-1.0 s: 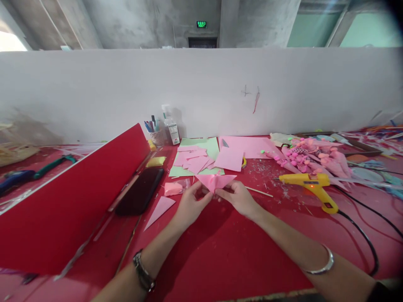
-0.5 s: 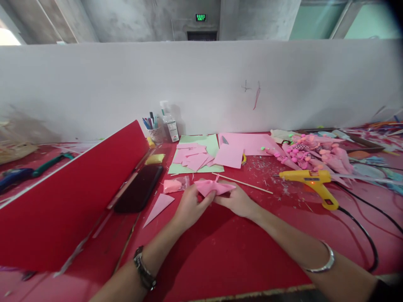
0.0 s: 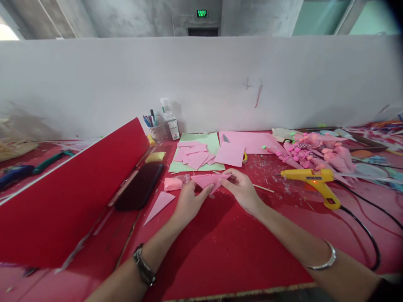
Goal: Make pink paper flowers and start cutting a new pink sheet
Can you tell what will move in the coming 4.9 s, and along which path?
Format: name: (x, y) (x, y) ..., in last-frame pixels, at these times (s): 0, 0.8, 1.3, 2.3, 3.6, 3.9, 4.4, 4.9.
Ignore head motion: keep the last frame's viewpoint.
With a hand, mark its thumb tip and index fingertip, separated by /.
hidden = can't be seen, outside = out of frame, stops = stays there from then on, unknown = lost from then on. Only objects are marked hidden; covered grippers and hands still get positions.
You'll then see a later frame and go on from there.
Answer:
small folded pink origami piece: (209, 180) (212, 182) (220, 184) (212, 181) (219, 190) (218, 191) (212, 181) (212, 184)
left hand: (213, 184)/(212, 188) (214, 187)/(207, 197) (214, 187)/(211, 200) (209, 181)/(203, 193) (213, 185)/(209, 202) (213, 185)/(208, 201) (212, 184)/(210, 184) (212, 185)/(210, 195)
right hand: (220, 180)/(221, 179) (217, 183)/(218, 196) (217, 186)/(215, 192) (214, 193)/(223, 202) (215, 188)/(217, 204) (213, 190)/(222, 207) (223, 176)/(220, 172) (225, 180)/(218, 182)

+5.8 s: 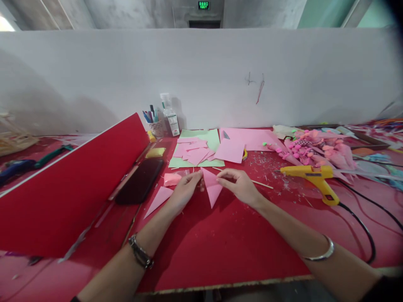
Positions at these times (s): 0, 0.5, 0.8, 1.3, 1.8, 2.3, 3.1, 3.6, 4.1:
small folded pink origami piece: (212, 186) (213, 186) (212, 183) (211, 185) (207, 180) (209, 179) (208, 184) (214, 181) (216, 185)
left hand: (203, 174)/(203, 187) (215, 183)/(208, 191) (212, 180)/(206, 190) (213, 182)/(206, 191) (205, 175)/(203, 187) (208, 183)/(217, 191) (213, 182)/(210, 185) (210, 178)/(208, 182) (215, 184)/(211, 193)
right hand: (217, 180)/(216, 182) (218, 179)/(217, 176) (220, 176)/(216, 170) (216, 179)/(218, 189) (220, 180)/(213, 173) (218, 178)/(218, 183) (214, 182)/(215, 191) (217, 175)/(216, 185) (214, 180)/(223, 194)

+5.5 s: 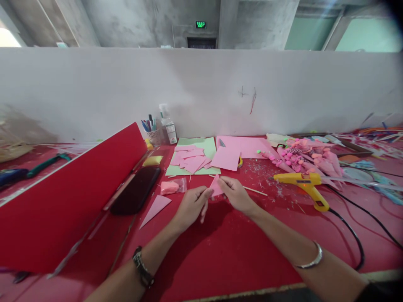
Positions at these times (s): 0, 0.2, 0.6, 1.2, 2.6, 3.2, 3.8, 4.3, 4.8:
small folded pink origami piece: (216, 187) (216, 186) (206, 176) hidden (201, 179) stops
pink paper sheet: (226, 159) (226, 159) (226, 159) (225, 156) (233, 228) (229, 227) stops
left hand: (212, 189)/(210, 203) (211, 188)/(208, 203) (200, 181)/(200, 188) (209, 195)/(214, 192) (229, 242)/(230, 208) (232, 245)/(226, 204) (232, 249)/(225, 204) (232, 254)/(226, 213) (226, 260)/(234, 231)
right hand: (217, 179)/(223, 193) (219, 178)/(226, 192) (228, 171)/(229, 183) (230, 166)/(228, 163) (236, 229)/(240, 230) (228, 215)/(233, 218) (228, 212)/(235, 215) stops

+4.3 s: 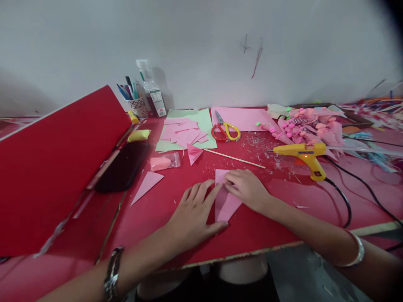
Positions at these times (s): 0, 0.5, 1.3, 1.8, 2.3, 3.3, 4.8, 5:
pink paper sheet: (226, 197) (227, 197) (232, 192) (232, 192) (234, 189) (233, 220) (230, 212) (228, 214)
left hand: (227, 223)/(221, 187) (221, 229)/(229, 203) (220, 231)/(227, 201) (219, 232)/(228, 199) (225, 235)/(232, 200) (217, 243)/(230, 228) (198, 247)/(221, 235) (185, 250)/(213, 235)
right hand: (223, 184)/(229, 187) (223, 184)/(229, 187) (243, 234)/(227, 223) (264, 203)/(254, 190) (246, 220)/(238, 198) (251, 265)/(234, 228) (232, 211)/(238, 215) (234, 214)/(231, 205)

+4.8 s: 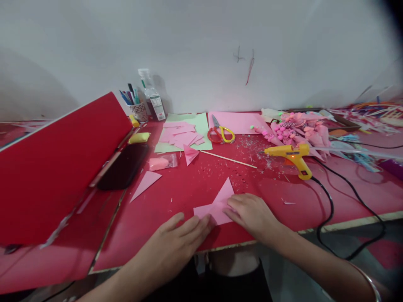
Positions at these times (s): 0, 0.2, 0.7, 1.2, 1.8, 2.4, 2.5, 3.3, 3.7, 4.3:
pink paper sheet: (220, 207) (219, 208) (220, 209) (222, 209) (219, 206) (233, 204) (233, 204) (230, 206) stops
pink paper strip: hidden hidden hidden hidden hidden hidden hidden (238, 204) (242, 204) (247, 207)
left hand: (191, 239)/(212, 228) (179, 242)/(205, 228) (174, 245)/(200, 230) (175, 248)/(199, 234) (203, 215)/(216, 199) (222, 207)/(222, 189) stops
right hand: (224, 207)/(230, 212) (226, 210)/(223, 202) (236, 245)/(223, 225) (253, 225)/(243, 211) (232, 195)/(224, 201) (234, 185)/(227, 181) (235, 187)/(228, 182) (236, 198)/(234, 182) (247, 201)/(237, 190) (250, 210)/(238, 200)

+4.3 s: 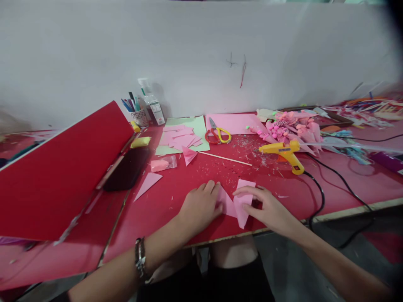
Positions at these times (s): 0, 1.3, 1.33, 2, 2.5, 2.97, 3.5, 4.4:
pink paper sheet: (227, 205) (212, 200) (212, 200) (214, 193) (219, 211) (217, 220) (212, 205) (212, 204)
pink paper strip: (243, 201) (203, 157) (198, 153) (180, 136) hidden hidden hidden hidden
left hand: (220, 202)/(220, 185) (196, 165)/(193, 176) (191, 160)/(188, 171) (174, 137)/(173, 131) (193, 211)/(218, 201) (201, 234)/(207, 220) (198, 213)/(194, 219) (194, 212)/(204, 202)
right hand: (245, 205)/(235, 196) (219, 195)/(218, 168) (216, 201)/(216, 169) (226, 201)/(221, 176) (228, 200)/(226, 204) (237, 225)/(228, 219) (228, 204)/(229, 212) (228, 201)/(232, 207)

